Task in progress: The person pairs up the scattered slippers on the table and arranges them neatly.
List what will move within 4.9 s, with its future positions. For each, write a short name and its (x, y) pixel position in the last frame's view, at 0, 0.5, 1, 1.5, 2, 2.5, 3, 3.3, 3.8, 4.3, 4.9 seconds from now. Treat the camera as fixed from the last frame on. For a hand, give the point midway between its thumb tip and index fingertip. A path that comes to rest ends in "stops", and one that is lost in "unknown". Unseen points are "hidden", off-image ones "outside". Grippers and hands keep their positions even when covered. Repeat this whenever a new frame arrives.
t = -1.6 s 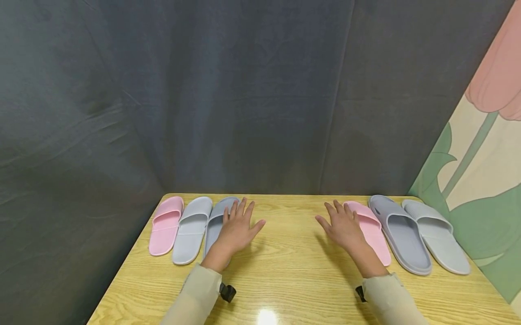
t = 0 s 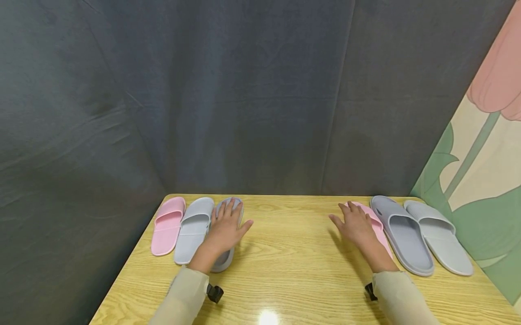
right hand: (341, 210) (345, 210) (351, 209) (355, 209) stops

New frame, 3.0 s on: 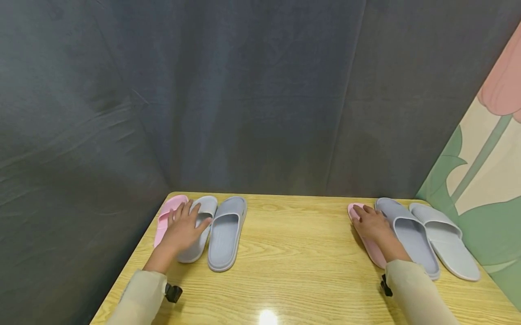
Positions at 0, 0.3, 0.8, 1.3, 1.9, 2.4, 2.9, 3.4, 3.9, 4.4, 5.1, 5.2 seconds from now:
left hand: (210, 212) (207, 211) (201, 209) (199, 205) (199, 205) (195, 205) (192, 203) stops

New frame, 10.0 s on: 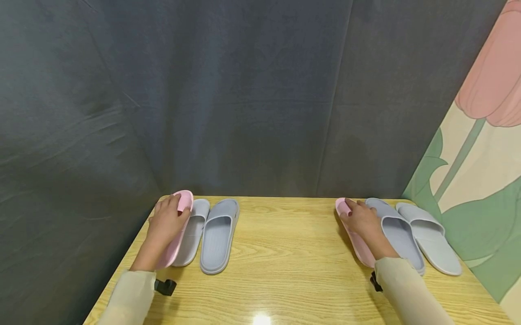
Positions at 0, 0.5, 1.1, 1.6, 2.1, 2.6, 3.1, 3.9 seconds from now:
pink slipper: (173, 229) (179, 231) (186, 233) (193, 235) (203, 236) (210, 236) (216, 237) (229, 237)
pink slipper: (358, 233) (359, 234) (359, 236) (357, 236) (353, 237) (351, 239) (349, 241) (343, 241)
left hand: (189, 201) (195, 201) (202, 203) (209, 204) (218, 205) (225, 206) (232, 205) (245, 207)
right hand: (351, 206) (351, 207) (351, 208) (348, 208) (346, 210) (344, 211) (341, 212) (336, 213)

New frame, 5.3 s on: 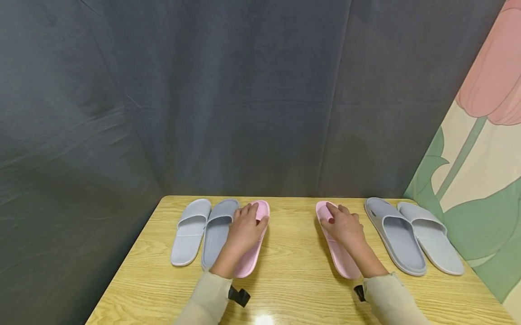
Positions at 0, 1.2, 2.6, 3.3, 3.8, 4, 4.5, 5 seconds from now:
pink slipper: (252, 238) (261, 238) (272, 239) (278, 238) (280, 235) (280, 235) (281, 232) (282, 231)
pink slipper: (339, 239) (334, 239) (326, 239) (322, 238) (320, 237) (318, 236) (316, 234) (314, 233)
left hand: (268, 210) (277, 210) (287, 212) (291, 211) (293, 209) stops
right hand: (331, 212) (327, 211) (319, 212) unknown

